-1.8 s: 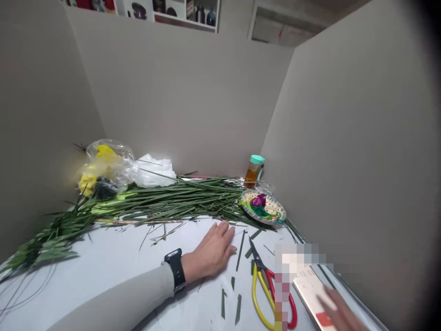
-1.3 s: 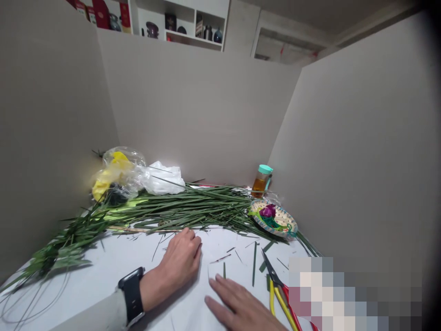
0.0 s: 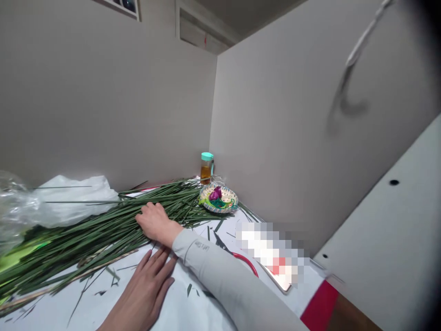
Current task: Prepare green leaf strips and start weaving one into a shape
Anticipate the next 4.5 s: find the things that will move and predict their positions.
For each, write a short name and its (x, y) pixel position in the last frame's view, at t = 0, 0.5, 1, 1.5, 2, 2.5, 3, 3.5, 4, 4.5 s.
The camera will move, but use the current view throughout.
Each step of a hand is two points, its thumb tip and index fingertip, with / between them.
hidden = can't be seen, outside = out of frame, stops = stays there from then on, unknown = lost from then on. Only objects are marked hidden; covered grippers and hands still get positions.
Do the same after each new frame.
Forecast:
single long green leaf strip: hidden hidden hidden hidden hidden hidden (148, 189) (140, 180) (134, 170) (63, 202)
left hand: (172, 278)/(181, 258) (171, 282)/(180, 259) (175, 281)/(178, 261) (176, 280)/(178, 261) (177, 280)/(180, 261) (177, 279)/(179, 260) (178, 275)/(176, 262) (177, 272)/(178, 264) (147, 239)/(154, 224) (31, 204)/(37, 206)
right hand: (141, 226)/(142, 218) (149, 217)/(148, 211) (131, 221)/(129, 213) (133, 211)/(132, 206) (148, 199)/(147, 193) (143, 212)/(143, 206) (146, 195)/(146, 192) (139, 183)/(140, 183) (134, 171)/(134, 175) (86, 207)/(94, 225)

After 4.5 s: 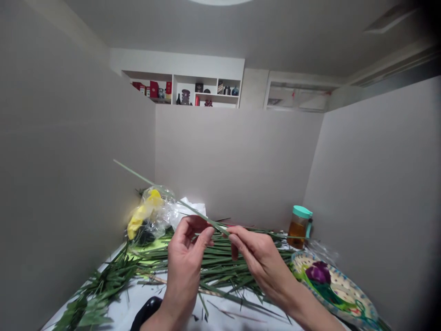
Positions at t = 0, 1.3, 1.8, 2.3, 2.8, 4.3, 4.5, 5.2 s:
single long green leaf strip: (219, 228) outside outside outside outside (245, 330) outside (238, 323)
left hand: (213, 225)/(209, 225) (266, 314)/outside outside (256, 311)/(241, 318) (258, 328)/outside (255, 326)/(244, 308) (254, 328)/(244, 309) (209, 303)/(206, 299)
right hand: (230, 237)/(226, 253) outside outside outside outside outside outside outside

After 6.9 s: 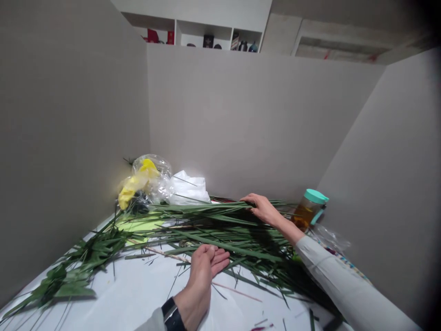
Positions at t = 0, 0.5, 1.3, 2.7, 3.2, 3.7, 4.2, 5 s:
single long green leaf strip: (227, 247) (232, 249) (230, 220) hidden hidden hidden hidden hidden
bunch of long green leaves: (227, 209) (230, 210) (228, 203) (217, 217) (218, 224) (222, 222) (225, 223) (233, 227)
fan-shaped palm frond with joined blades: hidden hidden hidden (219, 201) (229, 188) (233, 185) (229, 207) (239, 202)
left hand: (215, 246)/(217, 249) (218, 247)/(219, 249) (216, 196)/(214, 196) (207, 197)/(209, 203) (211, 199)/(209, 202) (212, 193)/(210, 196) (208, 189)/(203, 190) (223, 194)/(212, 195)
right hand: (241, 206)/(241, 201) (242, 212)/(242, 206) (241, 204)/(242, 202) (225, 198)/(225, 202) (237, 188)/(235, 191) (244, 185)/(240, 189) (256, 190)/(253, 195) (255, 195)/(254, 206)

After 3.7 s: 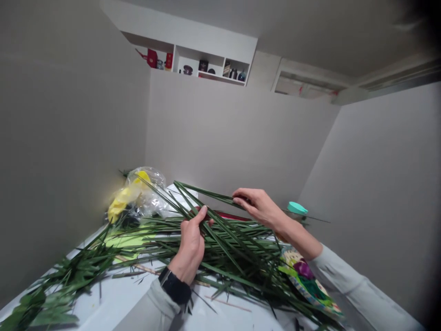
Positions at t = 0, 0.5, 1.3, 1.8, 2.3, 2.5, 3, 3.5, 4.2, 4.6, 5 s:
bunch of long green leaves: (215, 235) (218, 236) (226, 239) (226, 236) (220, 233) (231, 256) hidden hidden hidden hidden hidden
fan-shaped palm frond with joined blades: (226, 200) (222, 220) (232, 216) (229, 205) (297, 163) (300, 172) (251, 277) (235, 325) (239, 309) (248, 312) (250, 319)
left hand: (206, 206)/(205, 209) (203, 203)/(198, 203) (218, 208)/(207, 208) (224, 210)/(219, 210) (227, 231)/(217, 231) (237, 236)/(220, 237) (229, 219)/(210, 185) (193, 217)/(194, 213) (214, 232)/(199, 217) (229, 242)/(212, 207) (231, 254)/(218, 213)
right hand: (235, 199)/(232, 203) (247, 204)/(244, 208) (245, 209)/(245, 219) (232, 210)/(230, 214) (301, 153)/(307, 166) (308, 159)/(310, 174) (276, 273)/(296, 295) (263, 293)/outside (269, 276)/(257, 264) (257, 310)/(257, 319) (257, 313)/(251, 313)

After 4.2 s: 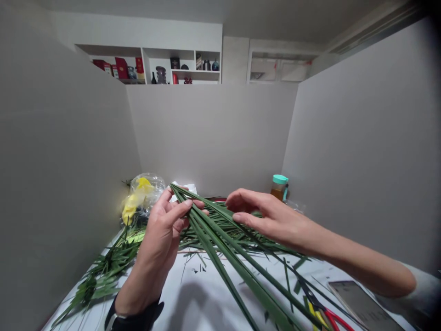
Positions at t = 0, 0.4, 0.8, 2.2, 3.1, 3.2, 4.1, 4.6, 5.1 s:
fan-shaped palm frond with joined blades: (217, 234) (221, 234) (224, 237) (230, 237) (216, 234) (218, 234) (163, 254) (170, 239) (177, 239)
handful of long green leaves: hidden hidden hidden hidden hidden hidden hidden (225, 226) (232, 194)
left hand: (196, 198)/(187, 193) (205, 201)/(195, 186) (208, 208)/(201, 189) (206, 204)/(195, 202) (196, 195)/(183, 206) (196, 194)/(188, 205) (157, 196)/(150, 198) (149, 196)/(136, 203) (157, 195)/(147, 202)
right hand: (233, 215)/(228, 212) (228, 233)/(227, 237) (228, 234)/(225, 235) (225, 228)/(236, 246) (224, 233)/(231, 235) (224, 233)/(231, 236) (224, 206)/(224, 210) (227, 228)/(226, 221) (233, 202)/(233, 196)

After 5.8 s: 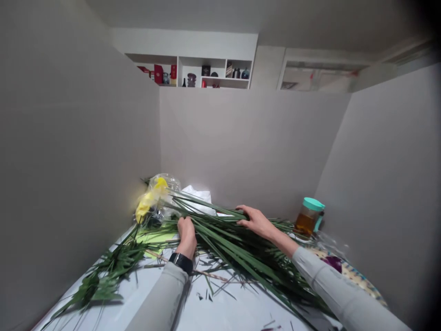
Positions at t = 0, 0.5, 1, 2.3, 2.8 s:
fan-shaped palm frond with joined blades: (227, 250) (231, 256) (230, 264) hidden hidden
handful of long green leaves: (233, 215) (231, 227) hidden hidden hidden
single long green leaf strip: hidden hidden (234, 215) outside outside
right hand: (236, 218)/(235, 211) (242, 219)/(242, 216) (236, 220)/(236, 216) outside outside

